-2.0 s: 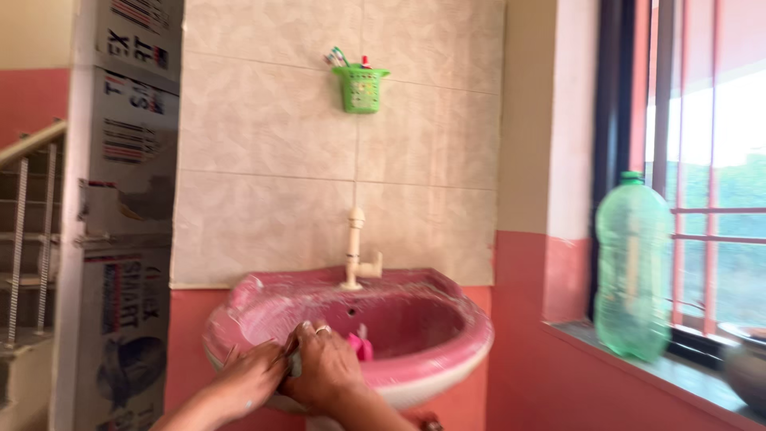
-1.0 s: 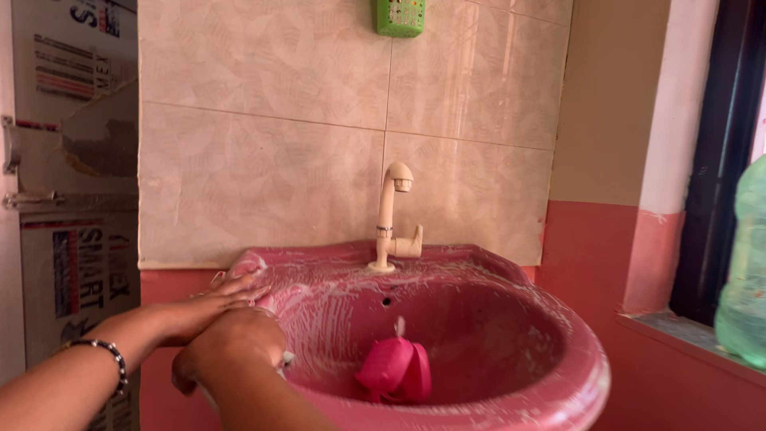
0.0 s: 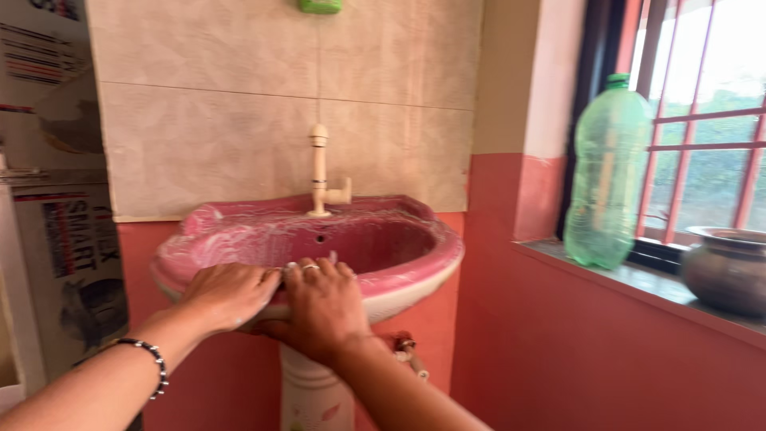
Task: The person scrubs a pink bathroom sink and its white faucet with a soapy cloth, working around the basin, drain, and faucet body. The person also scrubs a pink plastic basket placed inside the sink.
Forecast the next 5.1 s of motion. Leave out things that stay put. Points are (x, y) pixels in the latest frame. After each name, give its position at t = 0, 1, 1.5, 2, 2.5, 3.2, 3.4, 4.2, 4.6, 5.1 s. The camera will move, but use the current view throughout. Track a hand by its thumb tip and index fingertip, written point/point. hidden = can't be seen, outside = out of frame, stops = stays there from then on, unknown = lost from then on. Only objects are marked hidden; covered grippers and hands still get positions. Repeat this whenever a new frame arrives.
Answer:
grey-green scrubbing cloth: (270, 312) (419, 227) (424, 211) (421, 204) (384, 207) (369, 216) (369, 213) (368, 224) (361, 233) (364, 224)
left hand: (273, 275)/(262, 288) (461, 265)/(446, 261) (426, 249)/(407, 222) (364, 255)/(371, 215) (343, 225)/(350, 220) (336, 195)/(340, 215) (337, 190)/(343, 214) (337, 210)/(341, 222) stops
right hand: (257, 332)/(296, 265) (430, 242)/(416, 231) (418, 228)/(416, 214) (397, 224)/(395, 211) (382, 215)/(377, 209) (357, 227)/(361, 229) (347, 226)/(348, 230) (371, 221)/(378, 222) (352, 224)/(361, 225) (360, 221)/(365, 221)

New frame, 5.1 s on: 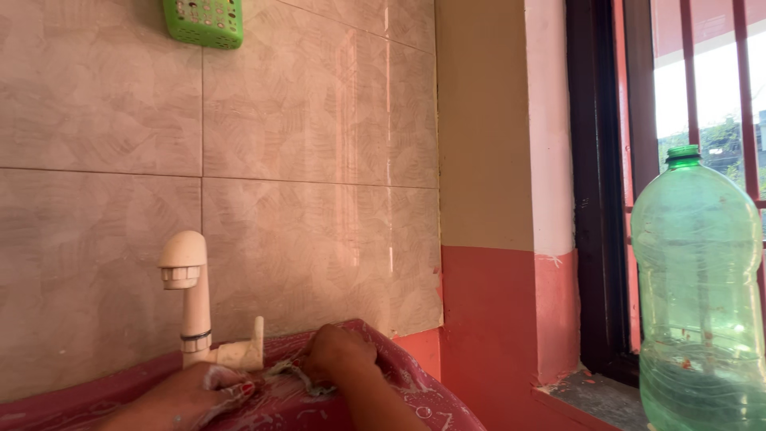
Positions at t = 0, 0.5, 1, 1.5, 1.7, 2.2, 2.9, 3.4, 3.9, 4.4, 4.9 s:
grey-green scrubbing cloth: (302, 376) (232, 306) (246, 374) (187, 305) (177, 286) (177, 252) (143, 224) (137, 222) (167, 263) (191, 295) hidden
white swivel faucet: (195, 309) (193, 310) (200, 311) (168, 289) (161, 278) (153, 280) (157, 310) (159, 320) (158, 330) (182, 315) (174, 339)
left hand: (252, 376)/(251, 385) (208, 340)/(192, 326) (212, 338)/(206, 332) (171, 288)/(169, 282) (155, 256)/(153, 249) (114, 209)/(115, 198) (94, 223)/(40, 189) (123, 230)/(20, 166) (141, 233)/(138, 200) (178, 239)/(172, 240) (130, 234)/(121, 246)
right hand: (294, 374)/(303, 368) (228, 328)/(250, 324) (203, 395)/(225, 368) (213, 259)/(201, 288) (208, 253)/(186, 258) (190, 229)/(151, 245) (149, 209)/(134, 235) (134, 206)/(132, 243) (178, 222)/(158, 239) (210, 249)/(181, 272) (166, 209)/(144, 215)

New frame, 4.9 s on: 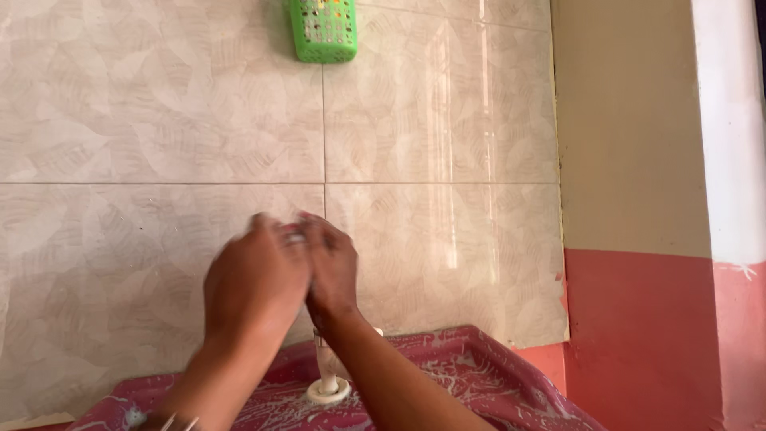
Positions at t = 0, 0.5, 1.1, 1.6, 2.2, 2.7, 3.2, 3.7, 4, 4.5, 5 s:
grey-green scrubbing cloth: hidden hidden (288, 237) (292, 236) (297, 234) (257, 255) (316, 301) (323, 335) (327, 357) (335, 397) hidden
white swivel faucet: (327, 341) (298, 344) (271, 351) (252, 346) (264, 342) (269, 359) (289, 282) (276, 272) (304, 304) stops
left hand: (285, 244)/(276, 255) (255, 252)/(253, 241) (245, 244)/(240, 236) (249, 255)/(239, 249) (251, 280)/(262, 308) (254, 283)/(256, 300) (276, 278)/(260, 276) (291, 284)/(294, 286) (311, 327)/(299, 310) (303, 382)/(310, 358) (307, 386)/(320, 365)
right hand: (310, 222)/(292, 228) (280, 219)/(268, 221) (261, 236)/(256, 254) (270, 234)/(262, 250) (268, 223)/(264, 248) (228, 250)/(240, 264) (331, 248)/(307, 269) (308, 275)/(310, 303) (270, 346)/(305, 323) (305, 425)/(310, 384) outside/(351, 421)

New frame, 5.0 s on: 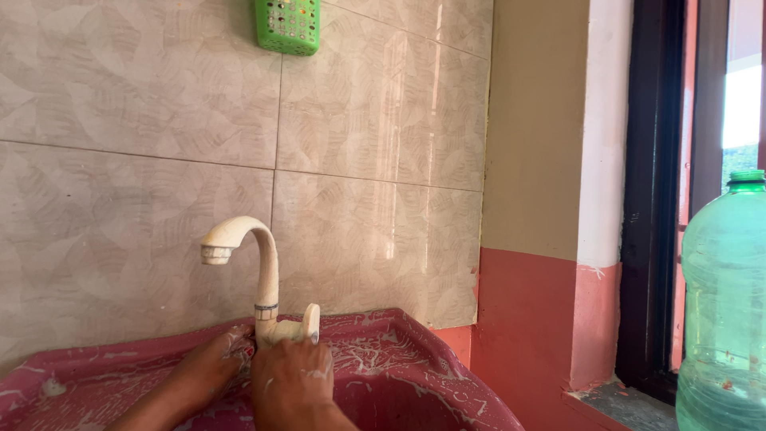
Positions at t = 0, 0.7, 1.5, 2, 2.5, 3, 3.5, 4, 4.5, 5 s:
grey-green scrubbing cloth: hidden hidden (252, 363) (242, 355) (233, 348) (228, 359) (252, 346) (243, 360) (251, 360) (236, 358)
left hand: (248, 353)/(261, 336) (244, 361)/(260, 348) (238, 354)/(265, 329) (229, 346)/(237, 337) (232, 331)/(222, 346) (239, 311)/(244, 326) (258, 325)/(255, 335) (244, 316)/(251, 310) (248, 341)/(234, 347) (229, 351)/(227, 332)
right hand: (273, 406)/(289, 380) (269, 377)/(272, 363) (265, 359)/(273, 350) (237, 357)/(242, 348) (232, 363)/(250, 358) (236, 349)/(257, 329) (270, 337)/(282, 322) (259, 336)/(262, 317) (281, 334)/(277, 324) (235, 365)/(242, 357)

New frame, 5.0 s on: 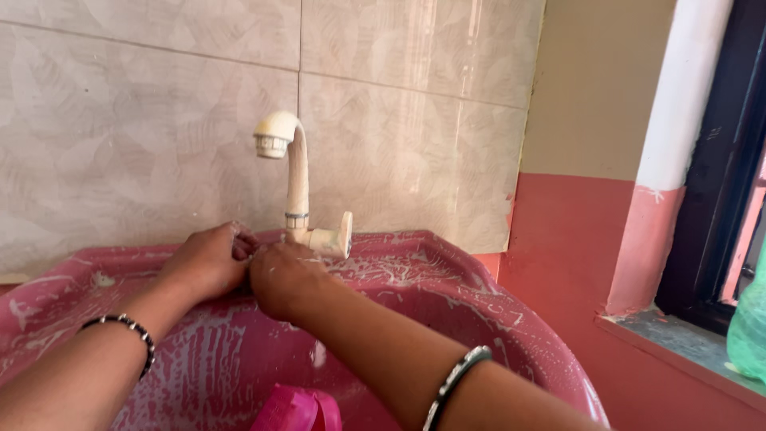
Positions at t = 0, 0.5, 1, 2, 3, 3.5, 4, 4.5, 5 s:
grey-green scrubbing cloth: (263, 270) (246, 267) (243, 270) (288, 284) (287, 279) (283, 291) (281, 289) (281, 266) (276, 263)
left hand: (255, 265)/(251, 247) (259, 272)/(256, 253) (253, 273)/(259, 255) (287, 266)/(279, 271) (282, 269)/(279, 260) (283, 265)/(273, 261) (277, 264)/(269, 263) (263, 259)/(257, 254) (256, 270)/(278, 259)
right hand: (263, 275)/(269, 269) (277, 295)/(278, 290) (274, 292)/(278, 293) (334, 294)/(335, 294) (313, 291)/(315, 286) (321, 290)/(322, 289) (320, 289)/(325, 283) (307, 281)/(302, 259) (299, 290)/(305, 287)

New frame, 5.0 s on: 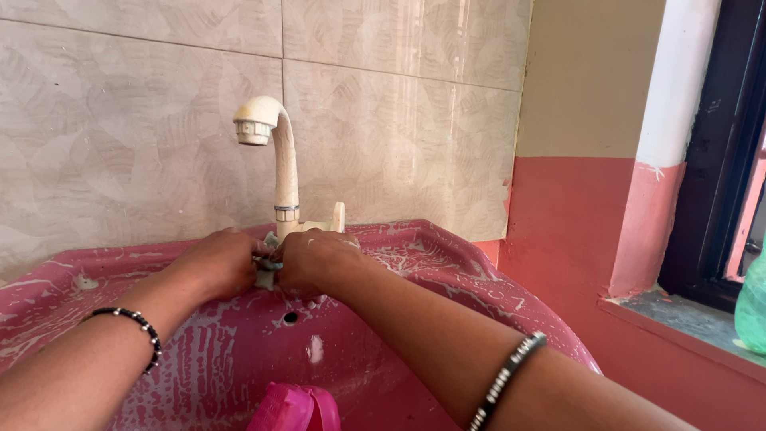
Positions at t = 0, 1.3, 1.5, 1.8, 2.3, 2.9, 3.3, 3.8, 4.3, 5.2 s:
grey-green scrubbing cloth: (267, 265) (297, 280) (301, 272) (337, 251) (347, 208) (359, 159) (353, 198) (346, 242) (318, 220) (367, 247)
left hand: (247, 273)/(270, 260) (283, 262)/(282, 245) (294, 267)/(300, 239) (296, 265)/(297, 243) (287, 254)/(291, 238) (294, 256)/(294, 227) (294, 257)/(296, 226) (288, 234)/(295, 230) (294, 264)/(294, 246) (290, 278)/(280, 258)
right hand: (291, 291)/(298, 287) (302, 273)/(327, 258) (303, 269)/(330, 260) (336, 230)/(360, 230) (300, 206)/(317, 222) (346, 153)/(351, 182) (311, 268)/(321, 240) (291, 238)/(302, 237) (335, 220)/(320, 215) (368, 256)/(367, 241)

